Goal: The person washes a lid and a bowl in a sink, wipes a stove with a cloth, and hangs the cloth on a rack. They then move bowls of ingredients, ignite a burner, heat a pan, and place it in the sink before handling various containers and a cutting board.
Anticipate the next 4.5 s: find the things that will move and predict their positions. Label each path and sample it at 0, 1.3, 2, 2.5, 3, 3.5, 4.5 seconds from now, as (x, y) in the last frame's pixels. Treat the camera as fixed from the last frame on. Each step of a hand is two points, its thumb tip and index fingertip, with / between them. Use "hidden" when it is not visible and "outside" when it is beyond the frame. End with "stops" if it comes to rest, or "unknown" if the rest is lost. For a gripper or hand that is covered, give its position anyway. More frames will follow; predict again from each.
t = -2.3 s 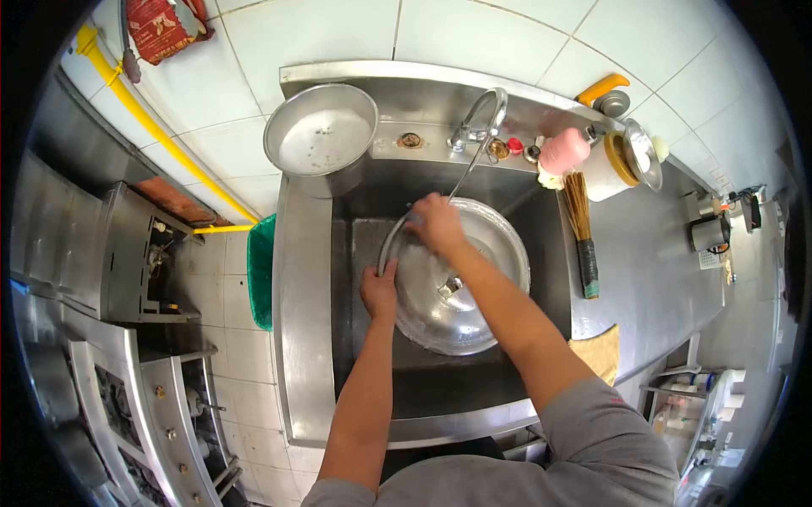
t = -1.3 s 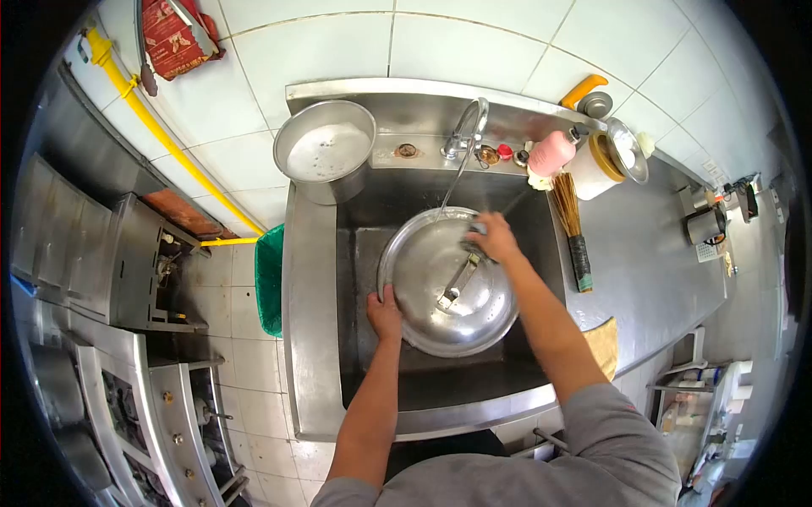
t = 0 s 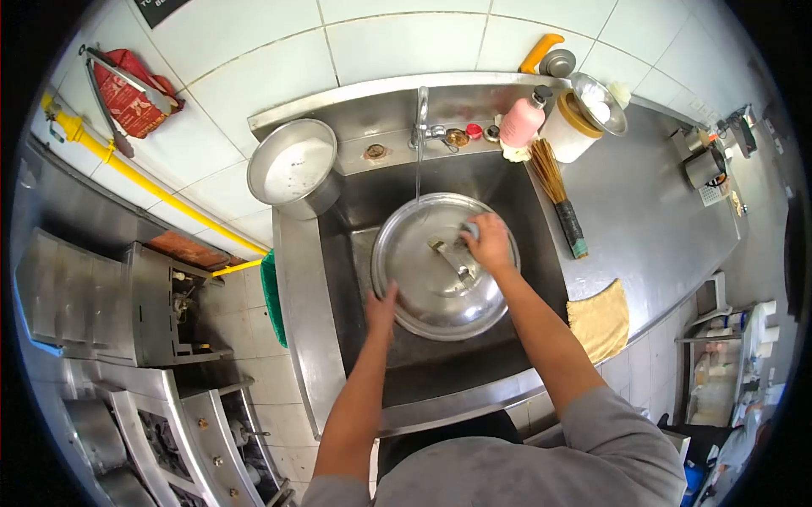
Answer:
gray scouring sponge: (469, 232) (385, 229) (413, 231) (450, 229) (494, 258) (466, 278) (466, 268)
left hand: (391, 282)/(381, 285) (380, 276)/(383, 284) (381, 274)/(381, 281) (378, 273)/(377, 281) (400, 299)/(401, 304) (384, 263)/(377, 272) (387, 285)/(389, 290)
right hand: (466, 233)/(472, 218) (391, 244)/(387, 235) (408, 230)/(407, 212) (446, 237)/(447, 225) (490, 260)/(498, 246) (461, 281)/(474, 266) (456, 273)/(476, 253)

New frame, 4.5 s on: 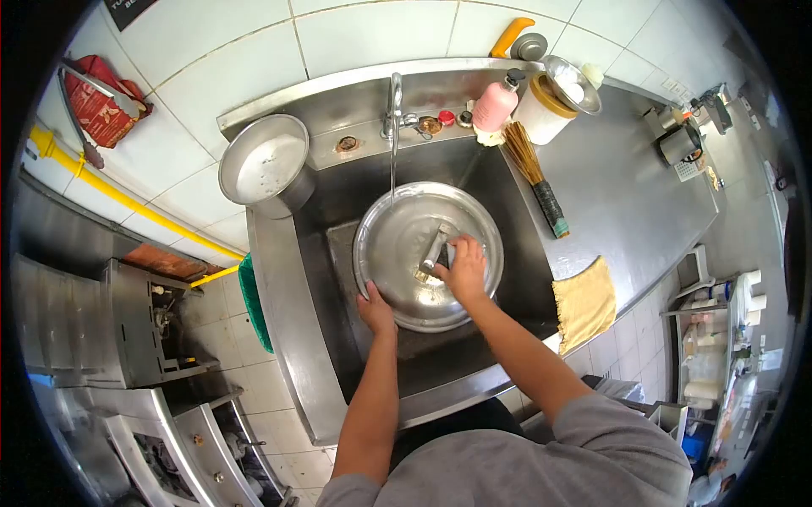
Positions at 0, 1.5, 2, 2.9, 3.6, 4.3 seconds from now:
large round steel pot lid: (428, 256) (427, 251) (420, 252) (500, 251) (445, 287) (422, 247)
gray scouring sponge: (448, 255) hidden (442, 188) (554, 306) (550, 272) (367, 248)
left hand: (369, 279)/(370, 283) (349, 286)/(363, 280) (365, 270)/(369, 279) (448, 246)/(436, 250) (427, 362)/(431, 353) (350, 279)/(356, 277)
right hand: (437, 261)/(457, 238) (373, 277)/(363, 265) (439, 190)/(447, 174) (550, 305)/(549, 288) (543, 269)/(548, 246) (365, 259)/(366, 234)

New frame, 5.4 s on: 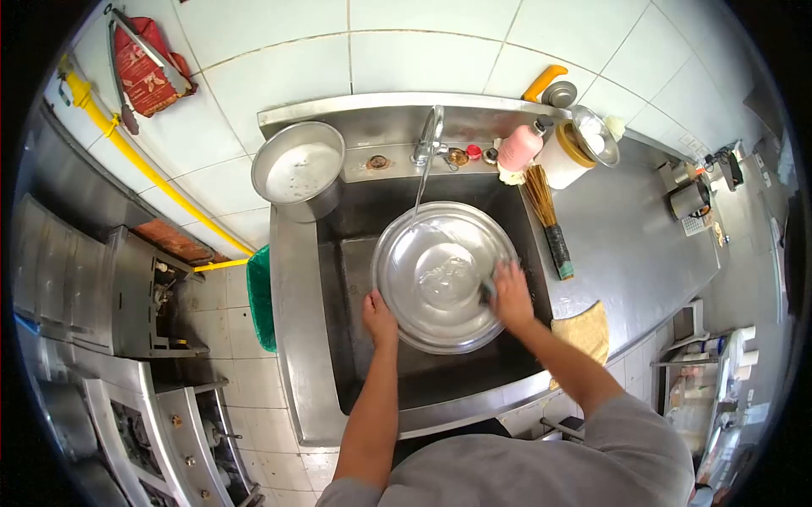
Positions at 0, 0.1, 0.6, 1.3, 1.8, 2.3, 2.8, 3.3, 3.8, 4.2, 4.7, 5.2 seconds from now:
large round steel pot lid: (447, 276) (445, 275) (435, 283) (439, 289) (437, 289) (435, 290) (437, 286) (431, 294) (454, 289) (446, 286) (443, 276) (472, 247)
gray scouring sponge: (488, 292) (460, 332) (398, 219) (491, 241) (471, 226) (425, 214) (504, 290) (313, 150) (308, 160) stops
left hand: (376, 288)/(380, 288) (372, 289)/(378, 288) (386, 293)/(369, 293) (387, 298)/(363, 284) (384, 300)/(361, 284) (384, 297)/(362, 280) (384, 300)/(361, 288) (376, 309)/(366, 304) (415, 201)/(425, 201) (439, 170)/(436, 168) (354, 259)/(361, 252) (391, 285)/(397, 282)
right hand: (491, 295)/(496, 274) (463, 337)/(464, 315) (398, 223)/(393, 203) (496, 243)/(497, 230) (475, 224)/(471, 213) (433, 211)/(426, 205) (508, 295)/(506, 277) (317, 139)/(334, 114) (408, 170)/(413, 172) (511, 303)/(521, 293) (516, 277)/(505, 274) (540, 203)/(531, 179)

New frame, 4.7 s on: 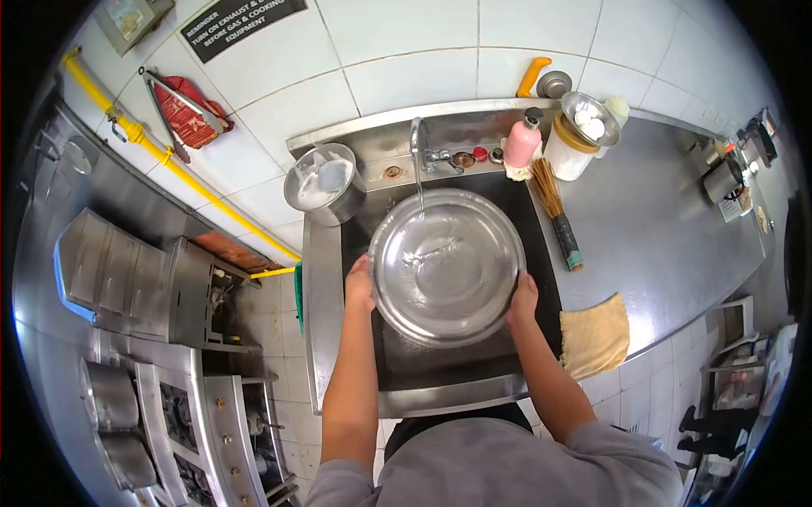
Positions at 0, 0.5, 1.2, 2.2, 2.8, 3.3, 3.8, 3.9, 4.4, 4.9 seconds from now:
large round steel pot lid: (447, 267) (461, 238) (406, 261) (464, 223) (381, 245) (380, 268) (323, 313) (299, 336) (179, 439) (145, 451)
left hand: (368, 255)/(375, 249) (404, 278)/(412, 276) (356, 287)/(340, 284) (389, 246)/(396, 243) (330, 269)/(335, 266) (341, 303)/(345, 311) (317, 362)/(319, 361) (302, 381)/(301, 379) (191, 468)/(200, 460) outside
right hand: (523, 269)/(514, 266) (509, 189)/(502, 169) (471, 237)/(446, 240) (536, 228)/(532, 218) (446, 203)/(441, 211) (414, 166)/(413, 174) (428, 145)/(434, 137) (420, 171)/(423, 158) (194, 425)/(194, 410) (132, 440)/(125, 431)

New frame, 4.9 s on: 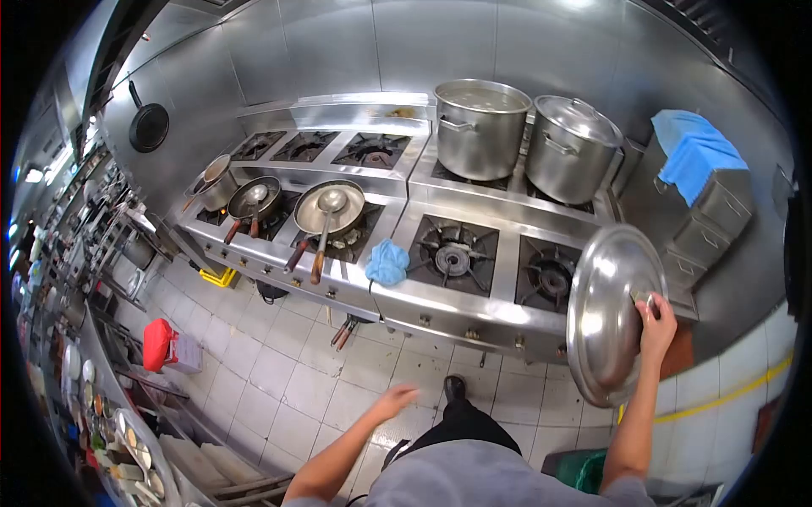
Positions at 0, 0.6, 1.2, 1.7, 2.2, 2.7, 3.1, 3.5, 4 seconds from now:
large round steel pot lid: (617, 314) (489, 101) (478, 99) stops
left hand: (417, 391)/(417, 387) (337, 457)/(342, 461) (382, 498)/(389, 504) (380, 493)/(385, 495) (357, 487)/(360, 489) outside outside (213, 449)/(221, 447) (170, 386)/(177, 390)
right hand: (640, 301)/(652, 294) (481, 76)/(490, 71) (469, 75)/(477, 72) (474, 85)/(482, 73) (405, 253)/(400, 248) (377, 355)/(377, 355) (332, 358)/(334, 358) (279, 353)/(282, 353) (263, 336)/(265, 337)

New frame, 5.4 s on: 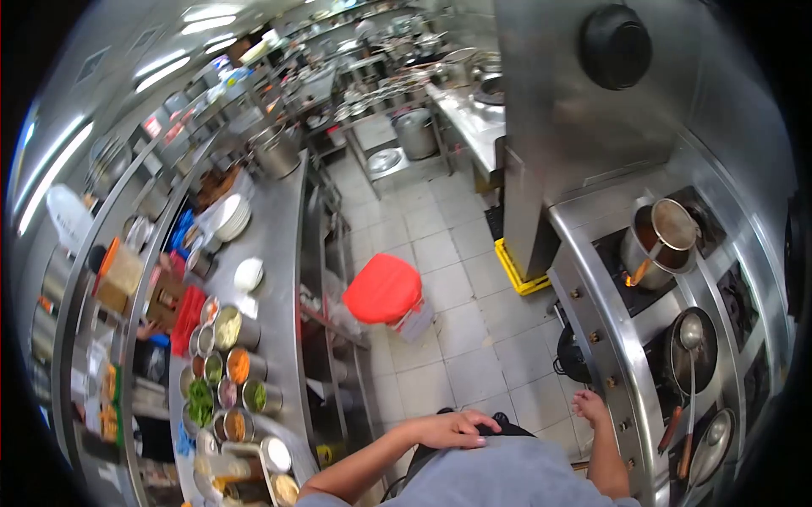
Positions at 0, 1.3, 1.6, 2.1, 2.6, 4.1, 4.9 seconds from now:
left hand: (482, 441)/(479, 445) outside outside unknown
right hand: (576, 397)/(575, 393) outside outside outside outside unknown

